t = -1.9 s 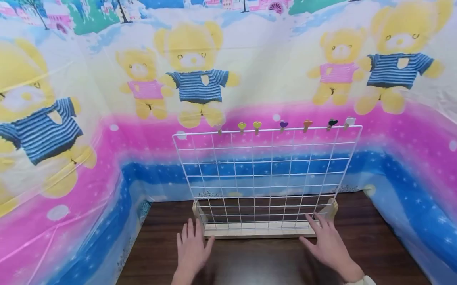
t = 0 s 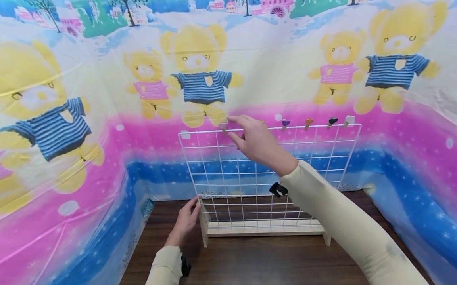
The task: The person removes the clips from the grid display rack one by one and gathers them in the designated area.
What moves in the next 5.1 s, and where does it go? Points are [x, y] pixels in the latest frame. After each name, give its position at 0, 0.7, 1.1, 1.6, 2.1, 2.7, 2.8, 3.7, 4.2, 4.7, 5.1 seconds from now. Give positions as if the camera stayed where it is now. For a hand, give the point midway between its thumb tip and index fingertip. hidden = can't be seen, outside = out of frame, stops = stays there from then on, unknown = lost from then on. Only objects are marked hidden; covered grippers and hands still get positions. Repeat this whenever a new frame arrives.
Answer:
pink heart clip: [224, 127] [223, 126] [223, 125] [232, 153] [244, 188] [247, 220] [247, 223] [257, 234] [256, 238] [257, 242] [258, 246]
right hand: [223, 128] [216, 129] [216, 128] [225, 152] [237, 185] [239, 215] [240, 218] [250, 228] [249, 232] [250, 235] [251, 239]

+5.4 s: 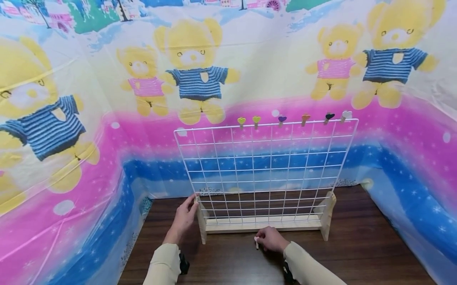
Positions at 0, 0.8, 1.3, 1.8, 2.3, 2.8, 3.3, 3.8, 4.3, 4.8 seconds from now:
right hand: [250, 235] [250, 234] [251, 229] [251, 220] [249, 212] [250, 179] [242, 148] [236, 123] [232, 123] [231, 126]

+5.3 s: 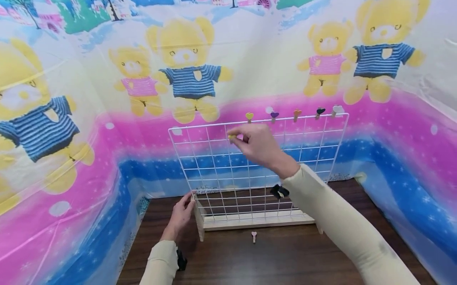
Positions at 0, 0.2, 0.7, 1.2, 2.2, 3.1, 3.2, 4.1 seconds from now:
yellow heart clip: [231, 139] [237, 164] [255, 215] [263, 233] [264, 238] stops
right hand: [224, 138] [229, 163] [247, 210] [255, 226] [257, 232] [261, 224] [262, 220] [260, 182]

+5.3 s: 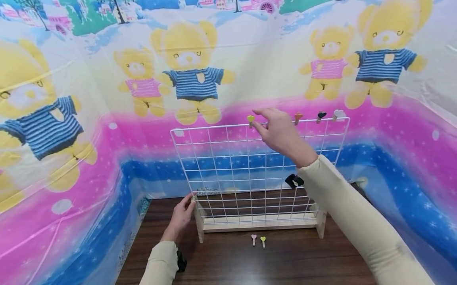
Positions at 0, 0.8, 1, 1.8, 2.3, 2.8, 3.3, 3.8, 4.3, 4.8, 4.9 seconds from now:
yellow heart clip: [251, 120] [250, 122] [251, 123] [262, 157] [273, 178] [278, 193] [282, 204] [286, 216] [287, 222] [289, 227] [289, 228]
right hand: [245, 120] [242, 124] [242, 124] [253, 156] [264, 175] [269, 189] [274, 200] [276, 212] [277, 217] [279, 222] [279, 222]

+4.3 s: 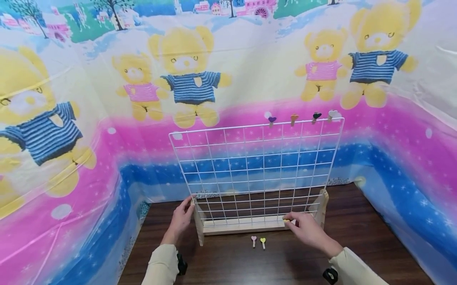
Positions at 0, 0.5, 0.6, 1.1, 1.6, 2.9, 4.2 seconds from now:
yellow heart clip: [286, 222] [288, 227] [288, 228] [288, 234] [284, 241] [271, 243] [270, 243]
right hand: [276, 217] [278, 222] [278, 223] [279, 229] [275, 236] [264, 238] [271, 185]

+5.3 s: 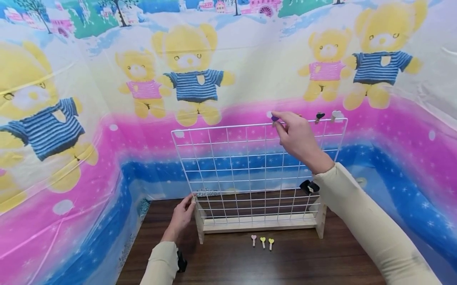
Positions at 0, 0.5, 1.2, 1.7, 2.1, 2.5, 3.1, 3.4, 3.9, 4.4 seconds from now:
purple heart clip: [275, 120] [274, 121] [276, 130] [278, 169] [279, 199] [279, 224] [280, 244] stops
right hand: [265, 120] [264, 119] [268, 129] [270, 166] [272, 196] [271, 218] [272, 235] stops

